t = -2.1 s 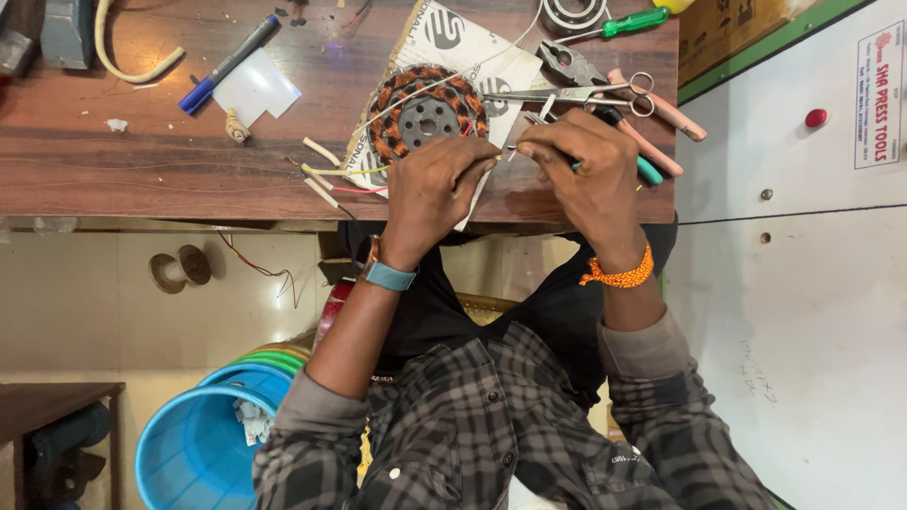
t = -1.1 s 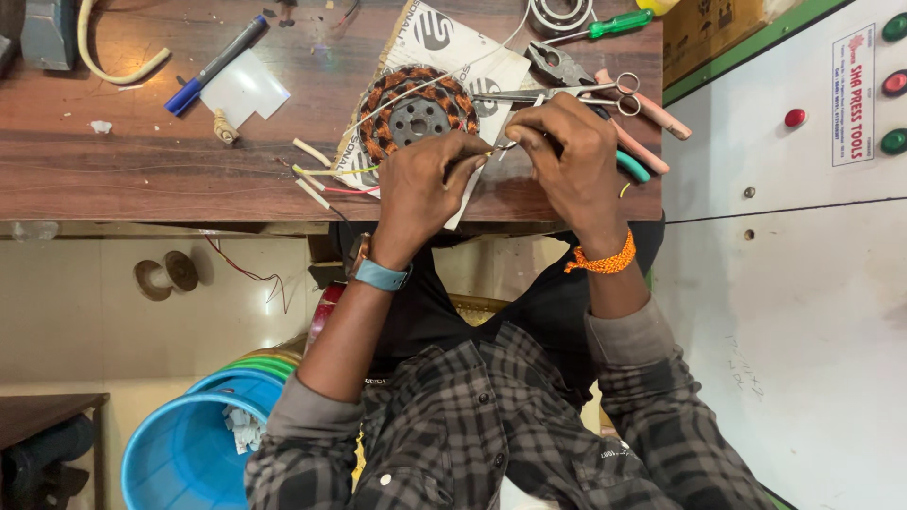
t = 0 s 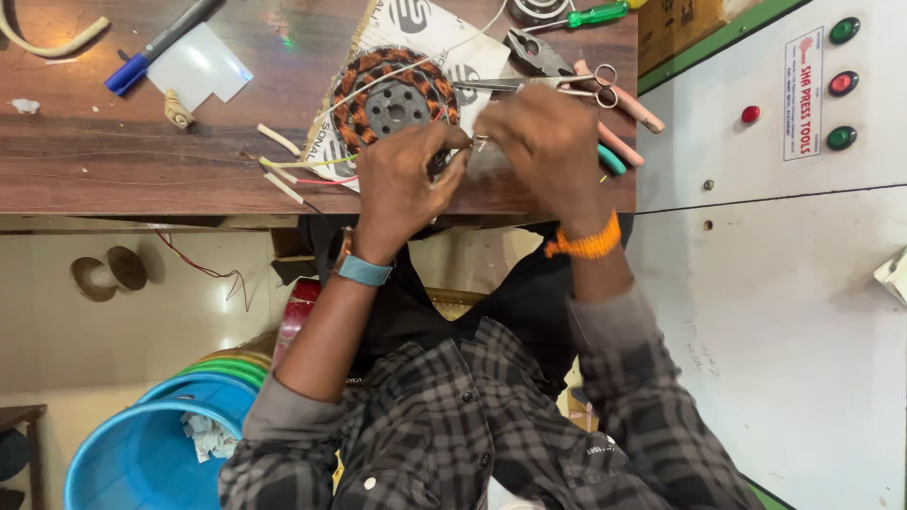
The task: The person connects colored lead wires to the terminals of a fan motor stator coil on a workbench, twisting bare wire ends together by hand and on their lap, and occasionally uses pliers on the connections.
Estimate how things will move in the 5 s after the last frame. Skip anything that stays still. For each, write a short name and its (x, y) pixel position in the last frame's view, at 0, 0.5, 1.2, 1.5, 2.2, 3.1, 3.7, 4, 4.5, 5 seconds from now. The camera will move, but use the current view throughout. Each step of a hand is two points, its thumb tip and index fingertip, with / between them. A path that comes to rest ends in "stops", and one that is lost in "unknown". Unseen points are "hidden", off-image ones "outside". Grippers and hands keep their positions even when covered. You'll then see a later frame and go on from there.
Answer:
yellow lead wire: (329, 162) (324, 163) (332, 163) (334, 160) (340, 161) (338, 163) (336, 170) (337, 172) (336, 177) (344, 178)
left hand: (467, 151)/(459, 143) (467, 152)/(452, 145) (466, 157)/(457, 150) (468, 159)/(461, 145) (463, 149)/(453, 132) (462, 148)/(456, 134) (458, 144)/(456, 127) (460, 146)/(455, 132) (456, 135)/(445, 123) (464, 147)/(451, 146)
right hand: (486, 132)/(488, 119) (479, 135)/(483, 126) (480, 121)/(486, 112) (485, 127)/(487, 121) (476, 160)/(478, 145) (481, 131)/(480, 117) (474, 141)/(476, 130) (471, 151)/(473, 140) (512, 141)/(502, 126) (478, 141)/(473, 137)

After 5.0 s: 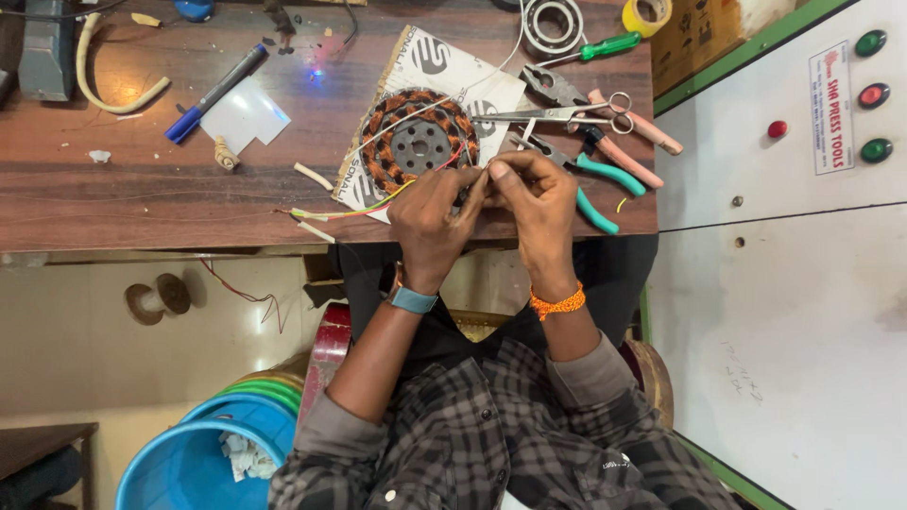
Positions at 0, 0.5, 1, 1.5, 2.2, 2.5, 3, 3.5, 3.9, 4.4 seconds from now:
yellow lead wire: (371, 208) (370, 207) (376, 207) (372, 206) (355, 210) (349, 211) (350, 213) (359, 208) (355, 212) (368, 218)
left hand: (484, 176)/(472, 175) (480, 179)/(467, 179) (470, 176)/(464, 164) (472, 178)/(465, 171) (471, 181)/(469, 170) (475, 175)/(473, 164) (472, 175)/(472, 160) (476, 182)/(472, 169) (466, 179)/(468, 165) (314, 257)/(309, 243)
right hand: (498, 169)/(493, 165) (493, 168)/(488, 172) (485, 168)/(488, 150) (494, 186)/(503, 157) (493, 201)/(504, 151) (496, 176)/(486, 168) (497, 192)/(494, 161) (499, 176)/(504, 185) (491, 177)/(488, 164) (580, 131)/(581, 139)

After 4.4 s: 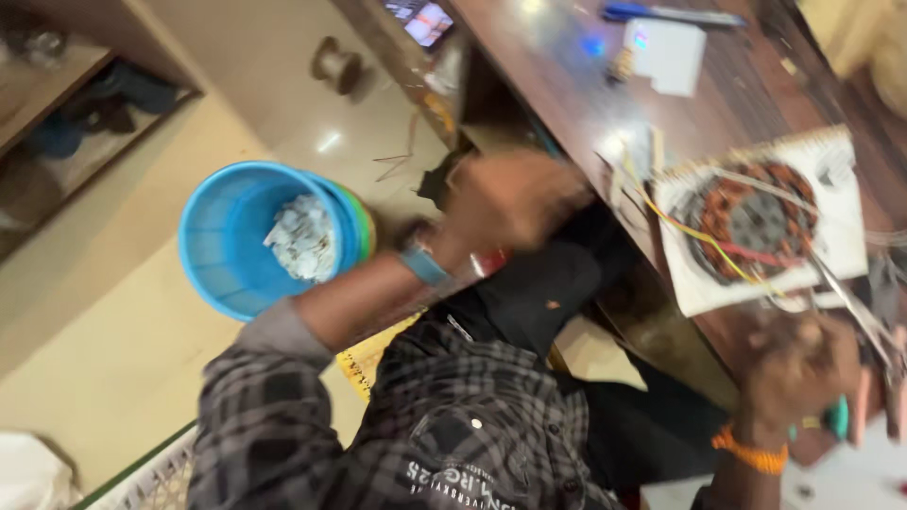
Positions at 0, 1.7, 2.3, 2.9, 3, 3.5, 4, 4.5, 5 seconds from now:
steel scissors: (855, 309) (855, 309) (885, 320) (650, 323) (659, 305) (679, 306) (705, 313) outside outside
left hand: (559, 193)/(573, 182) (425, 27)/(421, 1) (725, 273)/(762, 252) (706, 266)/(717, 256) (699, 263)/(709, 254) (692, 264)/(701, 254) (701, 274)/(710, 260) (758, 264)/(760, 258) (517, 204)/(515, 193)
right hand: (814, 329)/(795, 331) outside (859, 355)/(903, 342) (570, 353)/(613, 321) (576, 338)/(607, 315) (586, 331)/(612, 323) (614, 337)/(625, 321) (811, 394)/outside (714, 384)/(719, 356)

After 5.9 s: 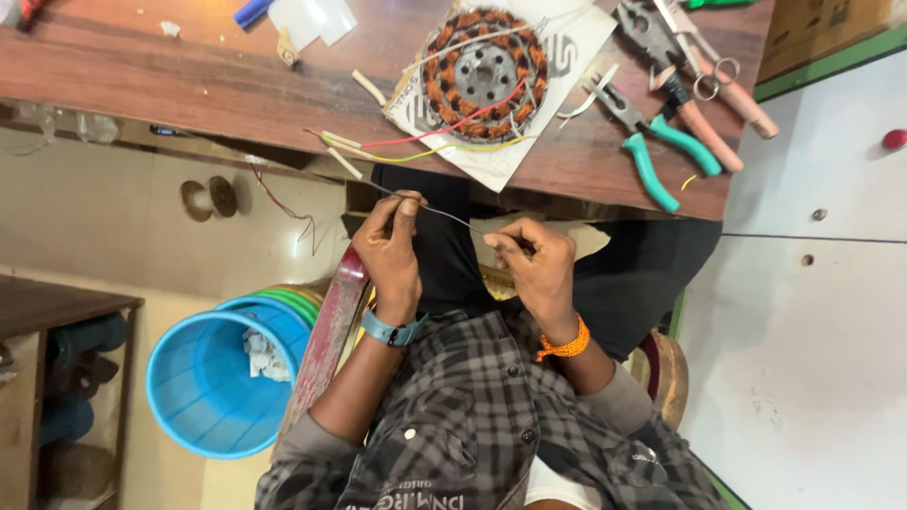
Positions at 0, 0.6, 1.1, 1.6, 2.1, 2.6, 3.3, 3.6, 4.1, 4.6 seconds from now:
black lead wire: (432, 210) (519, 210) (257, 108) (473, 123) (520, 114) (518, 126) (541, 136) stops
left hand: (409, 201)/(415, 200) (496, 219)/(509, 202) (167, 63)/(189, 48) (447, 130)/(466, 107) (513, 120)/(512, 109) (490, 133)/(506, 106) (517, 150)/(529, 132) (516, 142)/(525, 127) stops
right hand: (489, 235)/(495, 242) (525, 210)/(533, 212) (521, 145)/(529, 126) (533, 140)/(548, 132) (595, 158)/(610, 156) (544, 137)/(530, 118) (561, 133)/(573, 129) (560, 130)/(575, 130) (554, 108)/(562, 105) (559, 111)/(570, 107)

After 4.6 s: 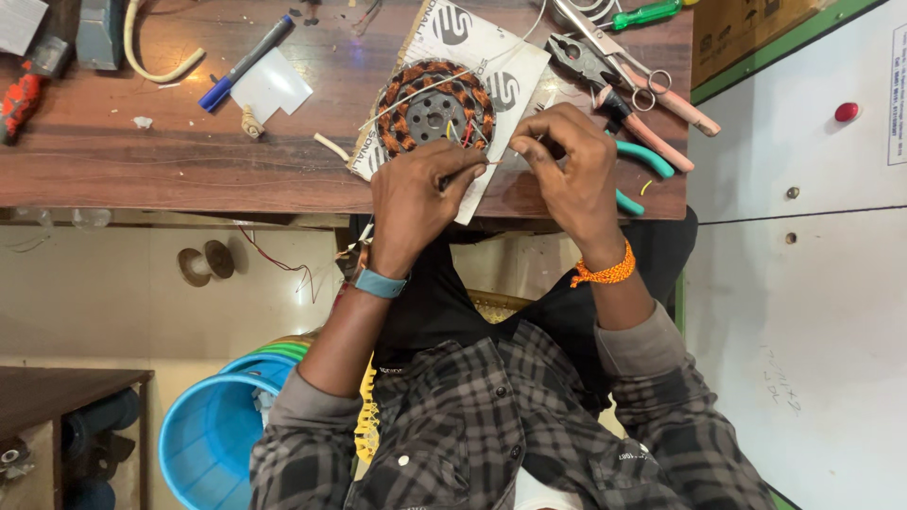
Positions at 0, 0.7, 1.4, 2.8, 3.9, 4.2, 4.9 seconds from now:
black lead wire: (496, 162) (488, 154) (485, 153) (478, 161) (476, 165) (481, 168) (484, 163)
right hand: (515, 139)/(525, 134) (494, 129)/(503, 125) (490, 135)/(497, 126) (492, 160)/(497, 150) (488, 164)/(491, 157) (491, 172)/(500, 168) (520, 147)/(515, 140)

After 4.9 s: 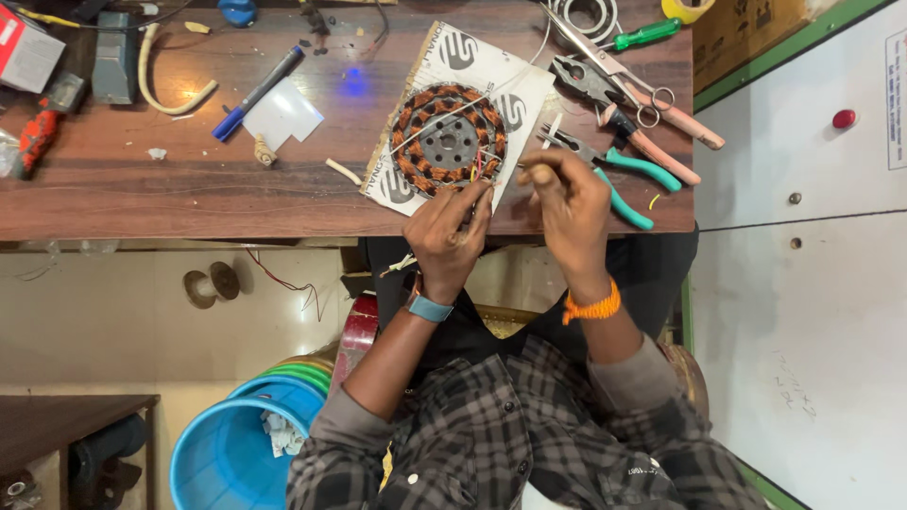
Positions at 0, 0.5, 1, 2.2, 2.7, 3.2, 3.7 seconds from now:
right hand: (527, 164)/(522, 157) (508, 201)/(503, 173) (520, 214)/(495, 190) (505, 182)/(505, 167) (522, 193)/(514, 189) (514, 189)/(517, 178) (508, 198)/(509, 173)

